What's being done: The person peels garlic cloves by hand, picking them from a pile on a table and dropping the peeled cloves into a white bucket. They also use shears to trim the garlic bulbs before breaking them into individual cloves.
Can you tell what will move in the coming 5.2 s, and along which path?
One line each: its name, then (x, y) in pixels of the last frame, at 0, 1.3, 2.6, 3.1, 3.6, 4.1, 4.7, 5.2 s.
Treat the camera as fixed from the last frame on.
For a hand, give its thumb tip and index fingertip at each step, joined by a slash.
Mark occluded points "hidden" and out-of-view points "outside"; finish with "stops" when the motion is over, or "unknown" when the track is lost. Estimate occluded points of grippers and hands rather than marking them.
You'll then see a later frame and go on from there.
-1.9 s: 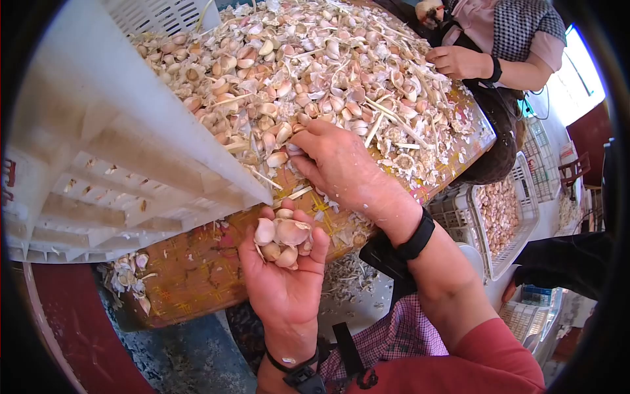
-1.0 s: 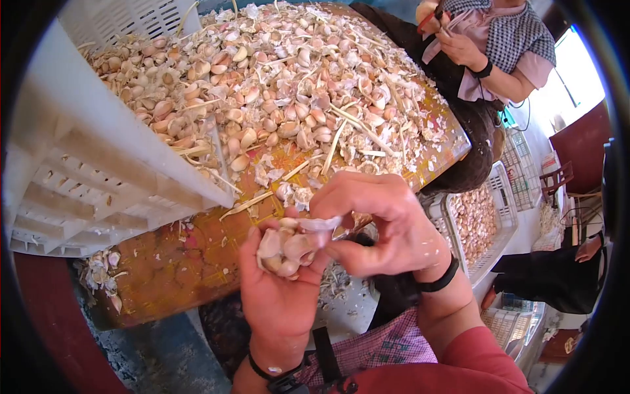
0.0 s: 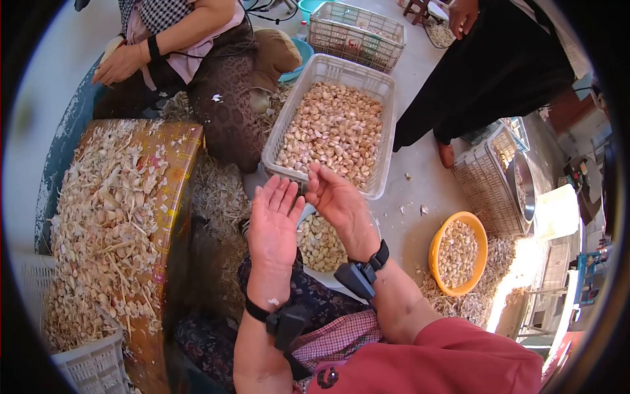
left hand: (254, 188)/(275, 176) (122, 342)/(124, 338) (121, 341)/(122, 334) (123, 338)/(123, 334) (128, 373)/(117, 368) outside/(119, 386) (126, 351)/(128, 349) (123, 347)/(129, 350)
right hand: (330, 162)/(318, 166) (113, 309)/(109, 307) (114, 315)/(108, 311) (110, 299)/(103, 298) (121, 371)/(116, 370) outside/(121, 391) (119, 330)/(112, 328) (107, 346)/(105, 341)

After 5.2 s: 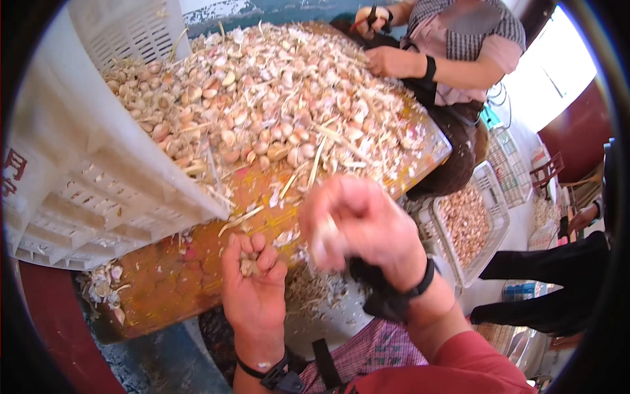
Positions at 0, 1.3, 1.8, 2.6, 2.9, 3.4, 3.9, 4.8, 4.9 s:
handful of garlic cloves: (249, 265) (266, 260) (273, 260) (284, 259) (283, 264) (307, 278) (294, 273) (252, 249) (255, 249)
left hand: (229, 237)/(241, 250) (243, 228)/(259, 233) (267, 226)/(282, 235) (258, 227)/(277, 220) (260, 230)/(277, 228) (279, 243)/(312, 242) (266, 241)/(301, 241) (223, 229)/(240, 216) (232, 225)/(244, 215)
right hand: (329, 240)/(317, 227) (309, 159)/(303, 148) (297, 202)/(294, 194) (290, 227)/(275, 224) (423, 353)/(414, 345) outside (432, 382)/(417, 393) (300, 165)/(298, 152) (305, 162)/(305, 155)

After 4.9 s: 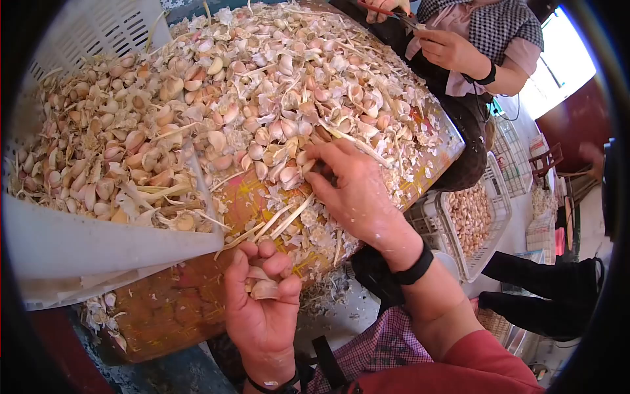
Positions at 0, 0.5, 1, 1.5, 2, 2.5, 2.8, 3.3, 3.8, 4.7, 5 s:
handful of garlic cloves: (261, 284) (288, 281) (294, 305) (301, 334) (300, 295) (264, 281) (271, 283) (272, 283) (245, 284) (288, 280) (271, 273)
left hand: (230, 256)/(244, 244) (293, 254)/(298, 237) outside (274, 311)/(294, 294) (256, 268)/(289, 247) (231, 260)/(248, 254) (237, 263)/(250, 261) (232, 266)/(256, 244) (213, 264)/(227, 261) (264, 264)/(273, 229) (241, 259)/(260, 237)
right hand: (314, 170)/(313, 161) (324, 258)/(318, 250) (315, 182)/(312, 174) (420, 282)/(415, 266) (401, 327)/(401, 319) (278, 175)/(273, 165) outside outside (273, 205)/(275, 197) (300, 260)/(279, 232) (295, 217)/(271, 197)

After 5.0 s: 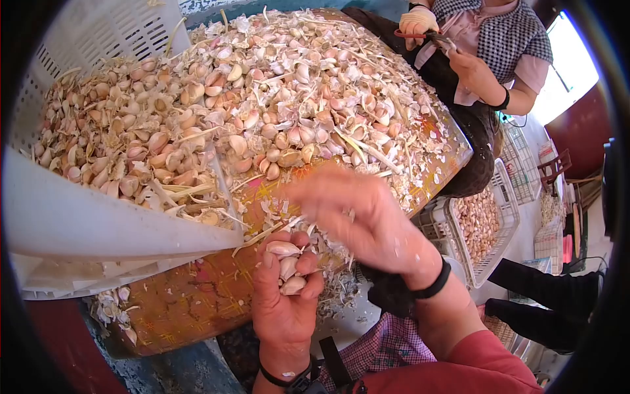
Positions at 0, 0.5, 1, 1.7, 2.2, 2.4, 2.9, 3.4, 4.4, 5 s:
handful of garlic cloves: (288, 268) (283, 267) (287, 265) (271, 268) (280, 268) (278, 266) (274, 270) (275, 265) hidden hidden
slim pink garlic clove: hidden hidden hidden (331, 177) (356, 191) (355, 170) (334, 169) hidden hidden hidden
left hand: (261, 255)/(279, 235) (253, 251)/(271, 240) (257, 250)/(276, 238) (242, 253)/(255, 245) (248, 252)/(263, 245) (248, 252)/(263, 245) (245, 252)/(258, 245) (247, 250)/(264, 234) (503, 281)/(510, 271) (341, 238)/(338, 235)
right hand: (313, 216)/(292, 198) (335, 175)/(330, 162) (354, 178)/(349, 174) (341, 179)/(340, 166) (366, 193)/(354, 183) (356, 169)/(343, 156) (326, 171)/(327, 161) (296, 254)/(289, 246) (515, 229)/(508, 219) (448, 277)/(451, 265)

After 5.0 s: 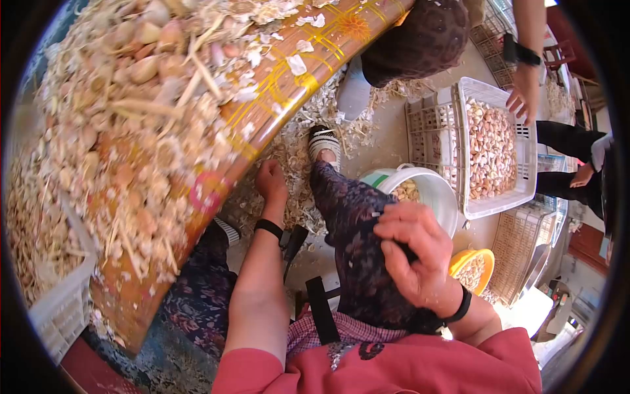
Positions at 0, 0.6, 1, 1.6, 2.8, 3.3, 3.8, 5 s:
large pale garlic clove: hidden hidden hidden hidden hidden (132, 113) (95, 161) hidden
left hand: (278, 164)/(274, 161) (279, 160)/(282, 150) (264, 163)/(261, 154) (517, 170)/(529, 152) (143, 235)/(91, 209) (126, 258)/(112, 244) (110, 250)/(100, 235) unknown
right hand: (388, 245)/(385, 229) (398, 227)/(394, 208) (398, 234)/(398, 217) (413, 257)/(416, 243) (137, 162)/(108, 96) (157, 116)/(156, 93) (97, 183)/(95, 149) unknown

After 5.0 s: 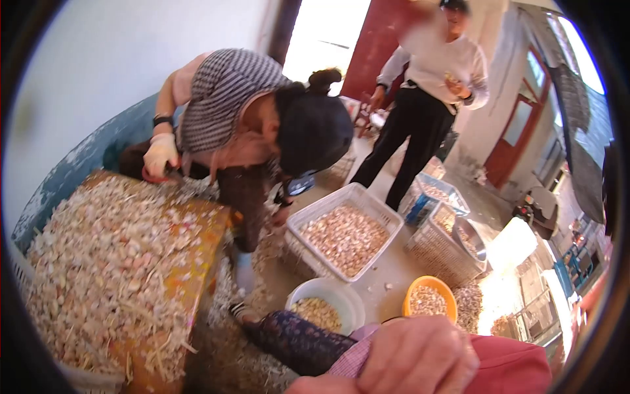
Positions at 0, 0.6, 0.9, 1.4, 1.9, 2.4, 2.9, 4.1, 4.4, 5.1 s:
handful of garlic cloves: hidden hidden hidden hidden hidden (142, 367) (142, 353) (146, 366) (150, 364) (158, 361)
large pale garlic clove: hidden (194, 375) (147, 329) hidden hidden hidden hidden hidden hidden hidden

